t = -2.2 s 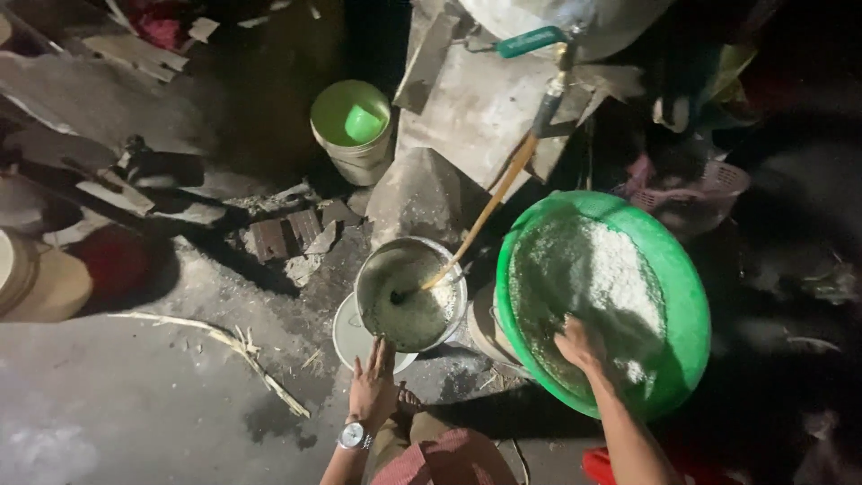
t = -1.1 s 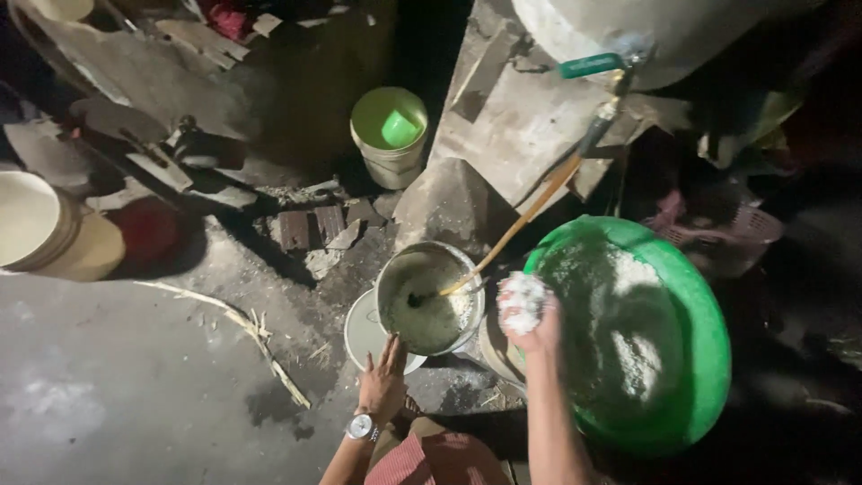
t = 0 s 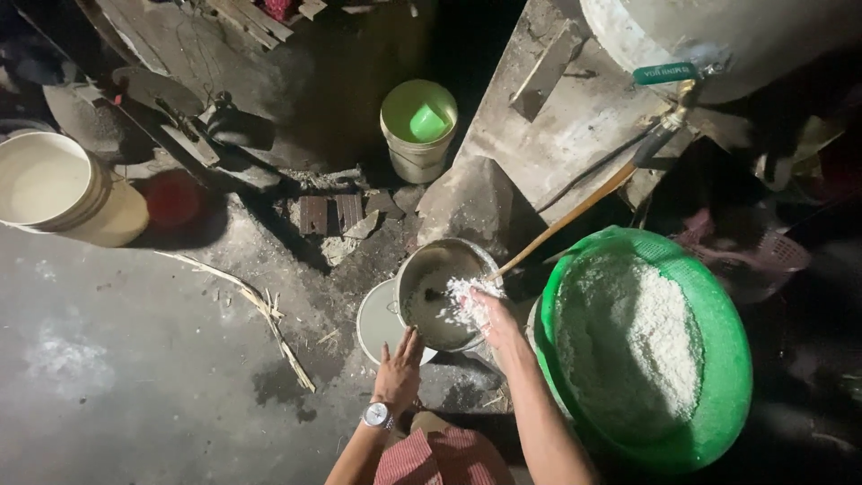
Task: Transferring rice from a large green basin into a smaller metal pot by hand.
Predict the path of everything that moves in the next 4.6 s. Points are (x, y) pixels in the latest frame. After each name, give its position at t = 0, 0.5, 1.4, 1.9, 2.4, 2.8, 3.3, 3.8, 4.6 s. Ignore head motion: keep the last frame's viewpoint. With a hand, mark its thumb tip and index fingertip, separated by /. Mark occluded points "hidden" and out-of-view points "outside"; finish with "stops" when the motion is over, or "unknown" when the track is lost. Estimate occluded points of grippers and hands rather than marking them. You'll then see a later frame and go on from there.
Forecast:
handful of white rice: hidden hidden hidden hidden hidden hidden (590, 351) (625, 335) (461, 302)
right hand: (471, 291)/(461, 293) (476, 285)/(502, 291) (476, 290)/(485, 290) (458, 288)/(459, 275) (618, 313)/(619, 311) (607, 357)/(616, 368) (610, 338)/(592, 343) (650, 326)/(639, 319) (471, 284)/(453, 287)

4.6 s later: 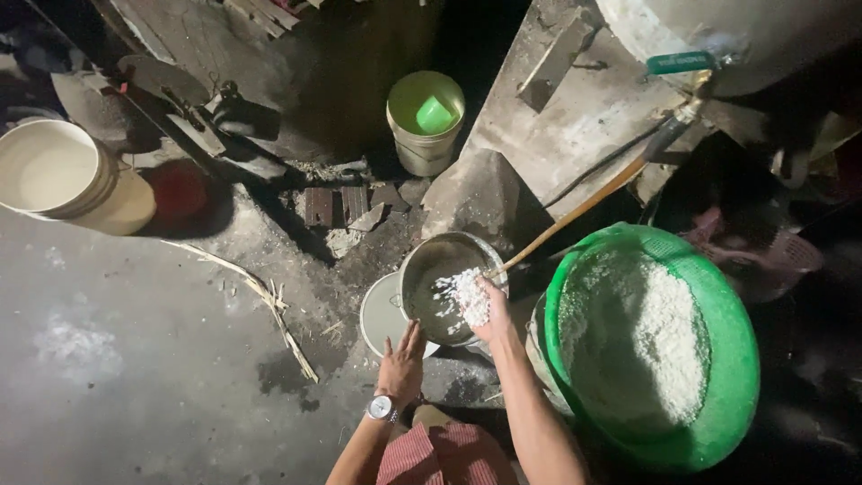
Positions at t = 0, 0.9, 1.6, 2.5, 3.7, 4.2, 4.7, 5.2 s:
handful of white rice: (466, 295) (476, 295) (478, 291) (482, 289) (472, 285) (483, 287) stops
right hand: (476, 277)/(458, 280) (479, 280)/(468, 279) (475, 282)/(462, 280) (482, 275)/(491, 282) (473, 275)/(477, 274) (458, 303)/(451, 294) (445, 315)/(447, 322) (425, 317)/(436, 306)

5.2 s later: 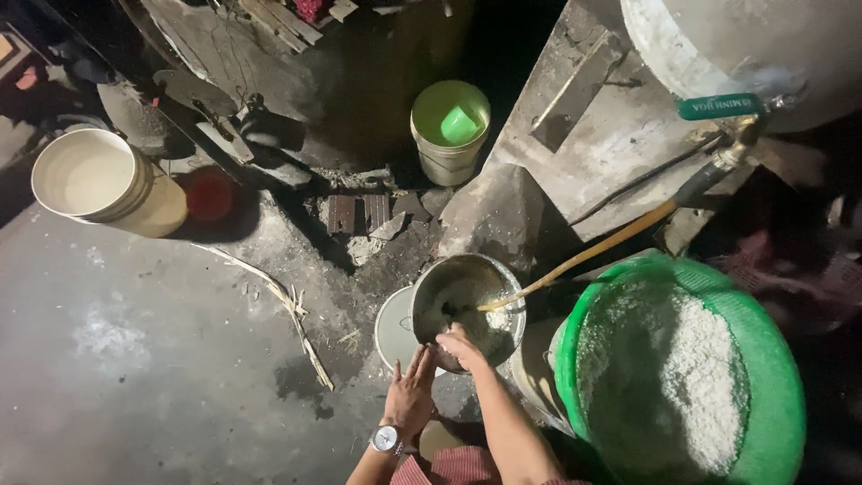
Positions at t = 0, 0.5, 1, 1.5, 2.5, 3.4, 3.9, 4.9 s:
handful of white rice: (497, 318) (479, 334) (491, 325) (494, 317) (490, 310) (498, 309) stops
right hand: (439, 338)/(452, 325) (476, 318)/(468, 326) (496, 309)/(493, 312) (494, 313)/(523, 312) (487, 305)/(489, 303) (464, 321)/(463, 317) (488, 312)/(488, 302) (440, 338)/(454, 325)

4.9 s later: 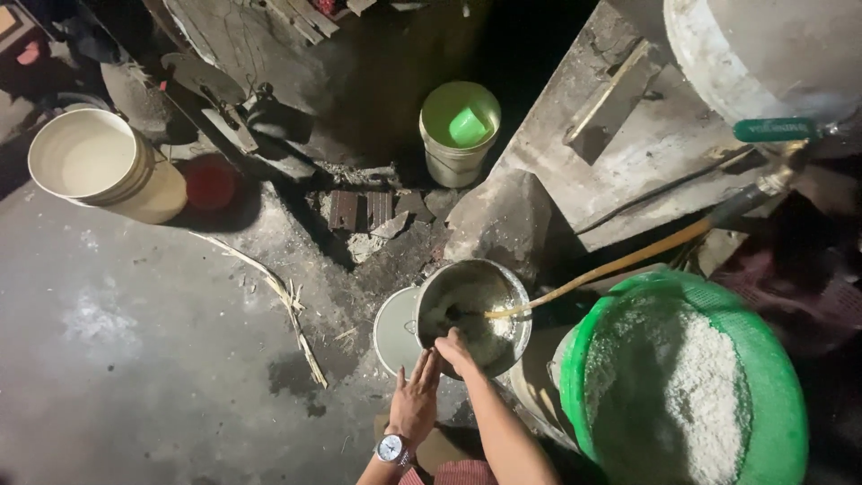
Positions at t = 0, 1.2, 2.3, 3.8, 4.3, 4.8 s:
handful of white rice: hidden hidden hidden (630, 402) (630, 364) (480, 335)
right hand: (440, 342)/(454, 329) (497, 322)/(523, 320) (480, 308)/(476, 306) (645, 390)/(630, 389) (649, 356)/(643, 352) (497, 319)/(482, 312)

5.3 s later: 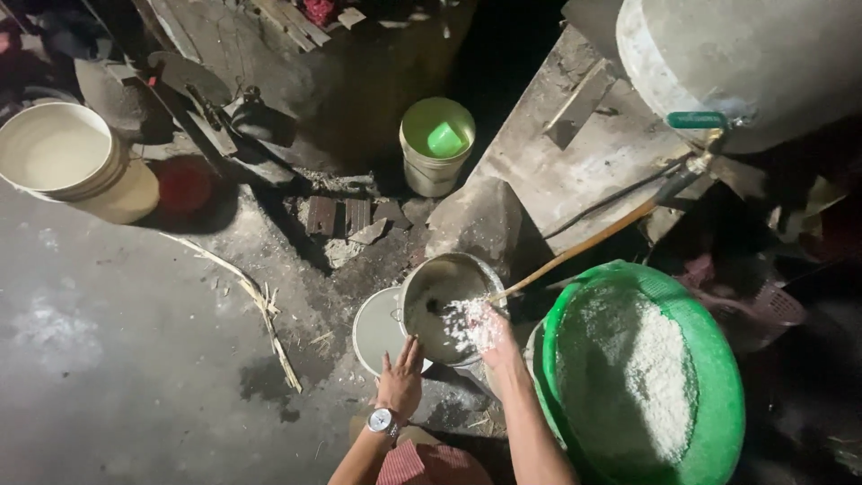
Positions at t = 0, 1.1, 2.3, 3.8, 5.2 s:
handful of white rice: (471, 323) (481, 313) (479, 315) (472, 318) (486, 302)
right hand: (483, 304)/(472, 304) (483, 304)/(503, 307) (459, 332)/(461, 329) (468, 312)/(466, 313) (482, 300)/(477, 307)

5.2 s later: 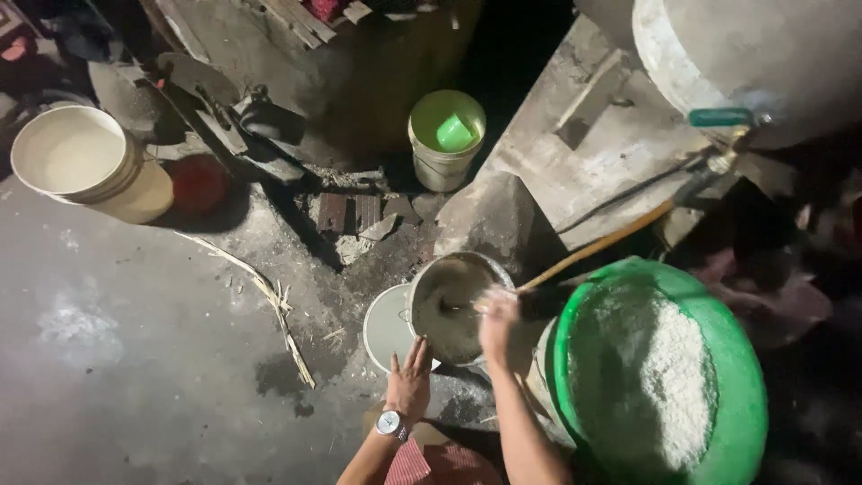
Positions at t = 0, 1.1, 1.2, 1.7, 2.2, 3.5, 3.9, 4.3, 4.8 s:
handful of white rice: hidden hidden hidden (596, 387) (637, 377) (478, 322) (478, 319) (480, 316) (487, 314)
right hand: (490, 299)/(486, 306) (615, 395)/(615, 392) (615, 398)/(609, 403) (608, 371)/(590, 378) (656, 370)/(654, 365) (487, 308)/(470, 305) (489, 305)/(476, 302) (489, 303)/(471, 304) (483, 306)/(487, 306)

